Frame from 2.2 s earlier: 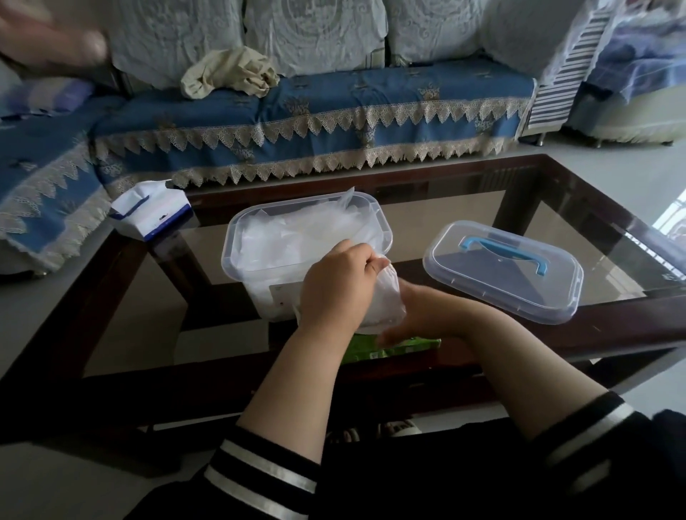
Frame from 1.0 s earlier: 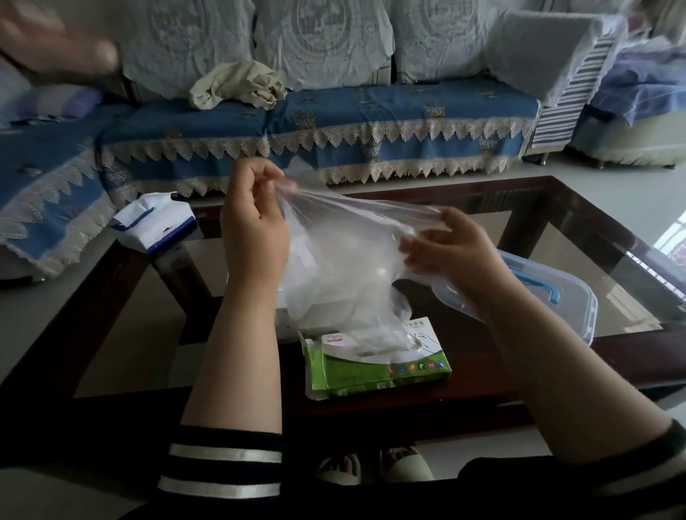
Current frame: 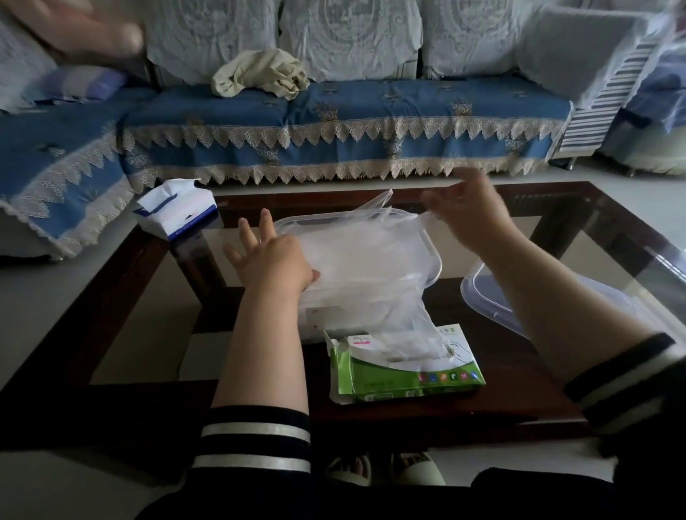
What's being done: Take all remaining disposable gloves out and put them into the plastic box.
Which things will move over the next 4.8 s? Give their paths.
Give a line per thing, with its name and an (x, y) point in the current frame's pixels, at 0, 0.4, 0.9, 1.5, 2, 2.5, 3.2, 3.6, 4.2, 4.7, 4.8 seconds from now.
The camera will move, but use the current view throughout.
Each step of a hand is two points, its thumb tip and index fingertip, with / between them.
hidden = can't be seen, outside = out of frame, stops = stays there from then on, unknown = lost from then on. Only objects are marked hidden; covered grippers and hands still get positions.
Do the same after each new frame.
clear disposable glove: (359, 252) (437, 272) (437, 272) (437, 272) hidden hidden hidden hidden hidden hidden hidden
clear disposable glove: hidden (399, 334) (405, 329) (445, 351) (462, 290) (426, 277) (365, 248) (355, 257) (351, 260) (345, 254) (352, 254)
left hand: (315, 267)/(285, 239) (305, 246)/(295, 219) (436, 247)/(380, 287) (463, 321)/(431, 331) (444, 232)/(422, 239) (402, 250)/(397, 214) (327, 197)/(320, 192) (337, 243)/(334, 219) (335, 276)/(332, 243) (324, 277)/(319, 264) (319, 260)/(317, 261)
right hand: (423, 192)/(454, 176) (407, 337)/(429, 337) (423, 331)/(436, 338) (432, 393)/(416, 323) (461, 381)/(423, 311) (482, 253)/(456, 259) (413, 214)/(416, 212) (365, 227)/(379, 208) (364, 285)/(353, 236) (364, 279)/(357, 232) (376, 264)/(372, 225)

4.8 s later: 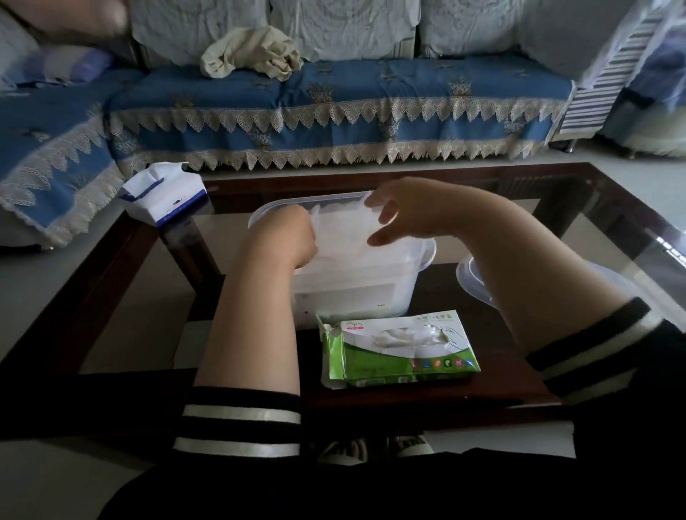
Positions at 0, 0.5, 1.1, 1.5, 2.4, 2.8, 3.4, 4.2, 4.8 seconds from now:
green and white glove carton: (399, 350) (399, 350) (414, 361) (400, 351) (400, 351) (400, 351) (400, 351) (400, 351) (391, 367)
clear disposable glove: hidden (403, 333) (417, 339) (454, 270) (347, 227) (321, 237) (329, 245) (351, 242) (351, 242)
left hand: (308, 244)/(307, 245) (399, 303)/(395, 303) (406, 366)/(392, 328) (394, 288)/(400, 295) (302, 188)/(333, 180) (310, 205)/(295, 200) (325, 230)/(296, 243) (306, 224)/(310, 219) (419, 359)/(406, 304)
right hand: (367, 247)/(363, 207) (390, 338)/(397, 318) (406, 302)/(401, 312) (493, 230)/(489, 238) (348, 213)/(356, 194) (333, 256)/(325, 200) (354, 251)/(338, 237) (419, 248)/(429, 254) (393, 334)/(388, 336)

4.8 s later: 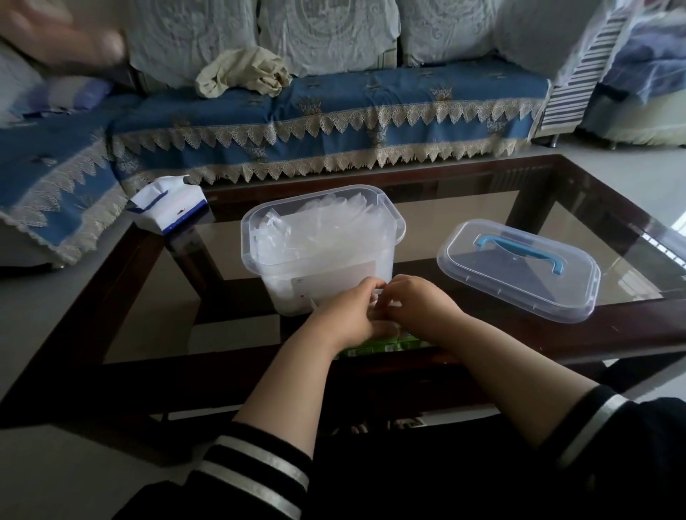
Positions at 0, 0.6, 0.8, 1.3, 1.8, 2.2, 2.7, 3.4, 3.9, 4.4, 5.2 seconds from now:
green and white glove carton: (377, 341) (398, 332) (389, 328) (381, 327) stops
clear disposable glove: (384, 302) (407, 273) (425, 237) (436, 259) (408, 276) (420, 234) (472, 228) (421, 186) (321, 200) (327, 206) (376, 175)
clear disposable glove: hidden hidden hidden hidden (364, 262) (358, 218) (325, 220) (325, 233) (312, 239) (299, 245) (323, 232)
left hand: (399, 328)/(388, 284) (388, 333)/(383, 302) (389, 320)/(383, 295) (404, 200)/(410, 241) (382, 206)/(384, 196) (359, 166)/(361, 165) (278, 198)/(259, 178) (279, 204)/(281, 198) unknown
right hand: (377, 310)/(373, 313) (417, 233)/(415, 238) (454, 207)/(450, 206) (436, 215)/(433, 208) (435, 250)/(411, 253) (442, 206)/(417, 214) (507, 202)/(499, 205) (452, 175)/(425, 166) (308, 177)/(300, 178) (311, 191)/(312, 196) (377, 167)/(385, 170)

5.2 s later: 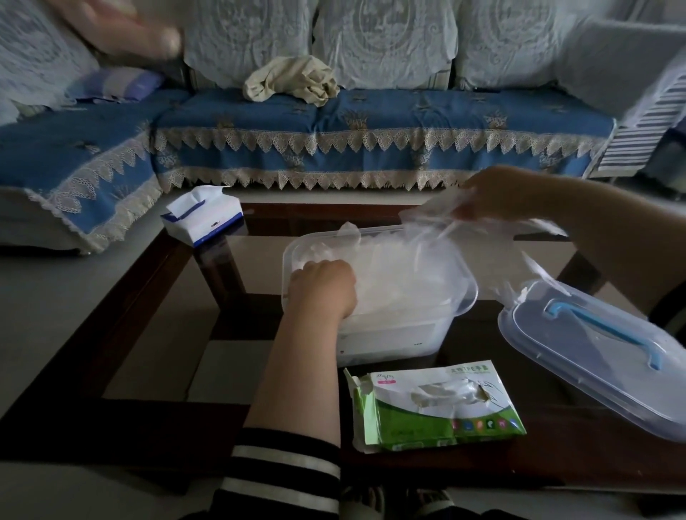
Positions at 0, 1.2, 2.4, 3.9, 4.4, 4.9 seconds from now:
green and white glove carton: (436, 406) (436, 406) (436, 406) (447, 411) (452, 430) (452, 430)
clear disposable glove: (450, 225) (354, 269) (377, 280) (388, 297) hidden hidden
clear disposable glove: hidden hidden hidden (545, 395) (622, 448) (619, 448)
left hand: (344, 289)/(347, 279) (297, 245)/(310, 239) (346, 302)/(345, 288) (434, 421)/(418, 375) (522, 311)/(464, 282) (458, 280)/(496, 300)
right hand: (450, 214)/(457, 217) (353, 250)/(369, 254) (398, 292)/(389, 261) (508, 304)/(493, 318) (517, 299)/(496, 306) (510, 326)/(466, 292)

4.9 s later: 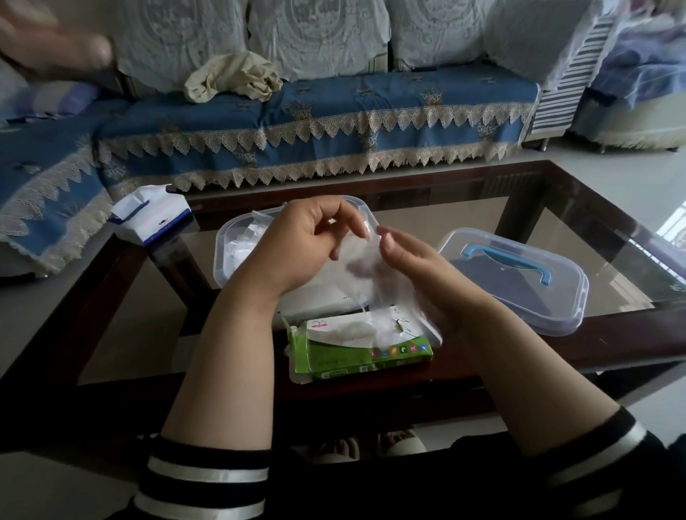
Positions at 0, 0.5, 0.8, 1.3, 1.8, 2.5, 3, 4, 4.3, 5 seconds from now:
clear disposable glove: (375, 279) (331, 223) (306, 230) (308, 242) (308, 242) (308, 242) (308, 242) hidden hidden hidden
clear disposable glove: hidden hidden hidden hidden hidden (359, 325) (397, 259) (427, 273) (470, 240) (438, 246)
clear disposable glove: hidden hidden hidden hidden hidden hidden (352, 313) (376, 270) (377, 228) (309, 236)
left hand: (345, 222)/(367, 229) (274, 189)/(293, 170) (254, 209)/(253, 202) (284, 258)/(252, 236) (277, 215)/(279, 212) (366, 350)/(356, 322) (348, 311)/(351, 301) (365, 227)/(374, 223) (344, 187)/(382, 165) (260, 229)/(269, 207)
right hand: (369, 243)/(366, 236) (418, 220)/(432, 192) (396, 227)/(405, 207) (356, 255)/(367, 265) (341, 339)/(335, 308) (348, 307)/(353, 314) (430, 212)/(402, 226) (456, 214)/(431, 237) (508, 206)/(477, 221) (465, 204)/(438, 217)

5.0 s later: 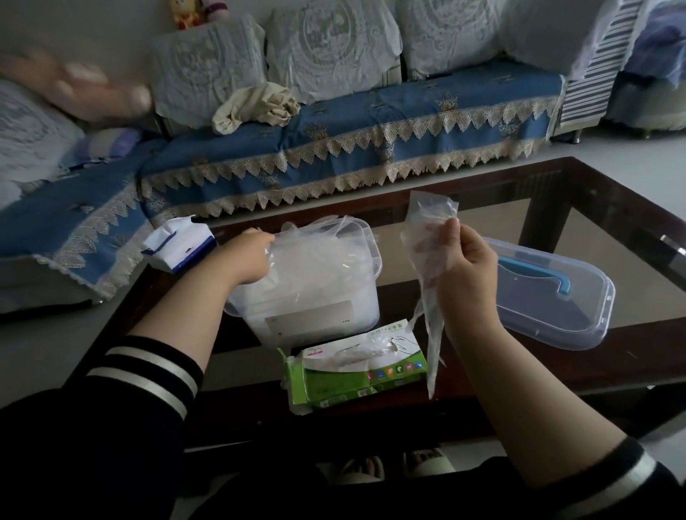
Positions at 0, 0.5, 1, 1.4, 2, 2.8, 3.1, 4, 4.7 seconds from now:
clear disposable glove: (429, 263) (420, 259) (373, 236) (365, 267) (364, 246) (315, 258) (316, 260) (327, 263) (330, 264)
left hand: (264, 255)/(273, 232) (300, 201)/(294, 224) (373, 211)/(383, 205) (373, 198)/(399, 192) (315, 196)/(345, 201) (296, 269)/(275, 240) (292, 269)/(276, 241) (329, 287)/(331, 274) (321, 249)/(335, 243)
right hand: (450, 221)/(423, 236) (446, 219)/(415, 235) (365, 237)/(399, 195) (387, 215)/(373, 204) (420, 222)/(439, 212) (390, 232)/(413, 217) (384, 234)/(407, 220) (380, 242)/(397, 230) (377, 255)/(382, 247)

